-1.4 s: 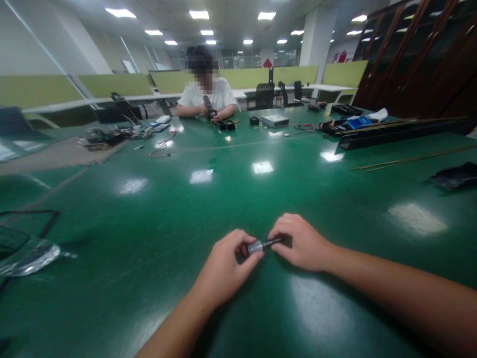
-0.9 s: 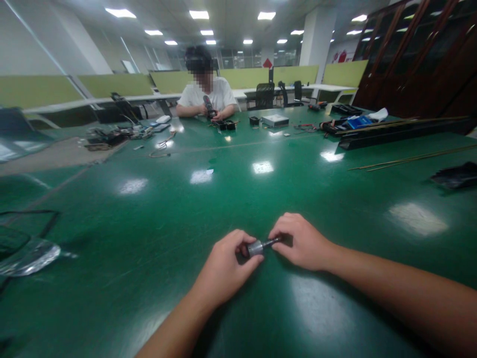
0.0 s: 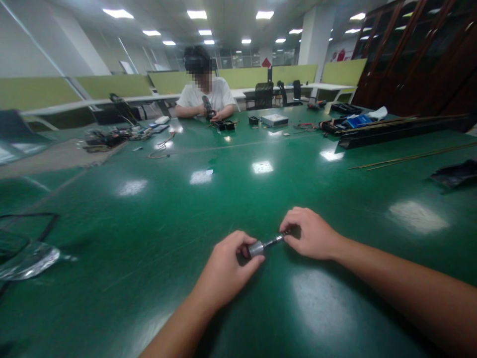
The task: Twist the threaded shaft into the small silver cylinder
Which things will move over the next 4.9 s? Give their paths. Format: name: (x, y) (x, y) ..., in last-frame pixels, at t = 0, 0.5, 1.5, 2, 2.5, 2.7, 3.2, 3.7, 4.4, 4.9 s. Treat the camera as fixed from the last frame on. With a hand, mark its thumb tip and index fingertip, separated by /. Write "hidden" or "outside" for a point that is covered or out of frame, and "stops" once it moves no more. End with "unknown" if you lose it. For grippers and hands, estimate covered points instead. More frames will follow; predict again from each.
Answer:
right hand: (287, 237)/(283, 236) (275, 249)/(272, 247) (271, 256)/(268, 253) (271, 256)/(269, 253) (274, 250)/(271, 246) (274, 248)/(271, 245) (275, 246)/(272, 244) (277, 242)/(274, 241) (285, 233)/(280, 232) (268, 248)/(264, 245)

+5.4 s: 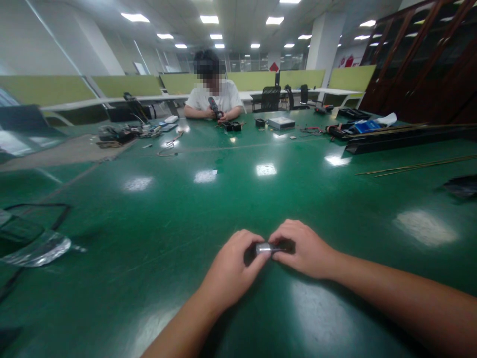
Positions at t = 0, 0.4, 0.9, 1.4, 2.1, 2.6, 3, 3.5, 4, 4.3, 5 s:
right hand: (275, 255)/(271, 247) (275, 255)/(272, 250) (275, 254)/(272, 251) (277, 253)/(273, 251) (273, 249)/(272, 246) (276, 252)/(273, 249) (276, 252)/(274, 248) (277, 251)/(275, 248) (279, 252)/(277, 249) (280, 252)/(279, 248) (286, 248)/(284, 246)

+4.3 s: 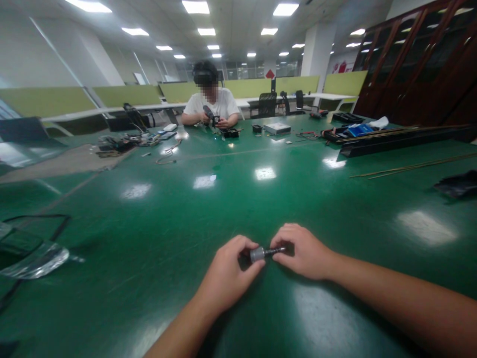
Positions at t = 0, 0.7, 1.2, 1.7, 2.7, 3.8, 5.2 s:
right hand: (275, 257)/(274, 254) (281, 253)/(278, 251) (286, 247)/(283, 244) (274, 255)/(273, 252) (271, 262)/(269, 257) (275, 260)/(273, 257) (283, 254)/(281, 252)

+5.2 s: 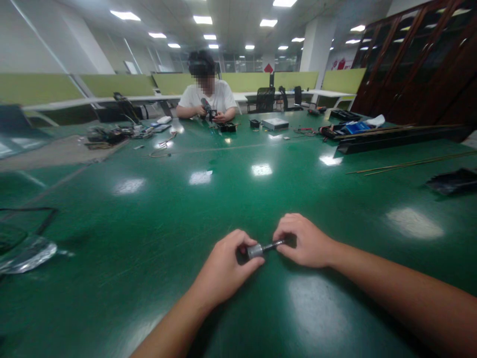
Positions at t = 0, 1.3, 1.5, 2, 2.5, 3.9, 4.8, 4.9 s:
right hand: (280, 247)/(277, 246) (268, 253)/(264, 246) (269, 253)/(265, 249) (269, 254)/(265, 251) (269, 254)/(266, 251) (273, 254)/(270, 250) (279, 248)/(277, 246) (279, 246)/(277, 244)

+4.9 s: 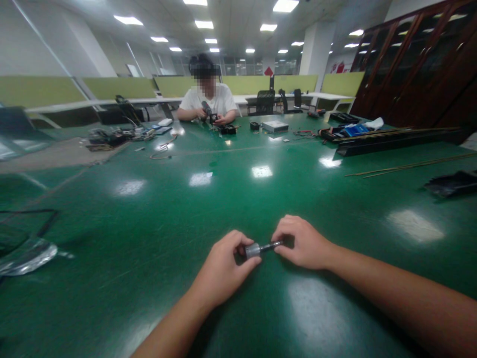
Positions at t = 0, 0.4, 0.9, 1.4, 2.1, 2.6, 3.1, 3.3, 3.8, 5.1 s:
right hand: (278, 248)/(276, 247) (281, 243)/(277, 242) (281, 243)/(278, 243) (265, 254)/(265, 248) (268, 252)/(264, 248) (269, 252)/(265, 249) (270, 253)/(268, 249) (271, 252)/(269, 248) (273, 249)/(271, 247) (280, 240)/(277, 239)

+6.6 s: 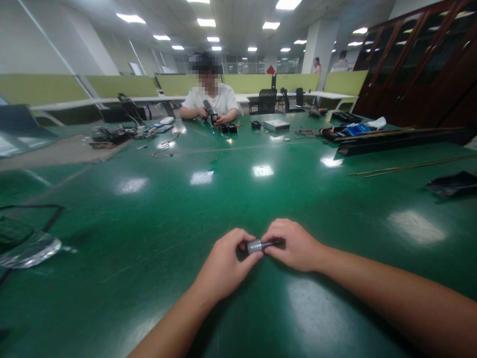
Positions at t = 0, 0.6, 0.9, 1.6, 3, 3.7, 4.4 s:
right hand: (266, 250)/(262, 247) (268, 250)/(263, 247) (269, 250)/(264, 247) (270, 249)/(269, 247) (283, 242)/(279, 240) (268, 249)/(267, 241) (269, 254)/(264, 247)

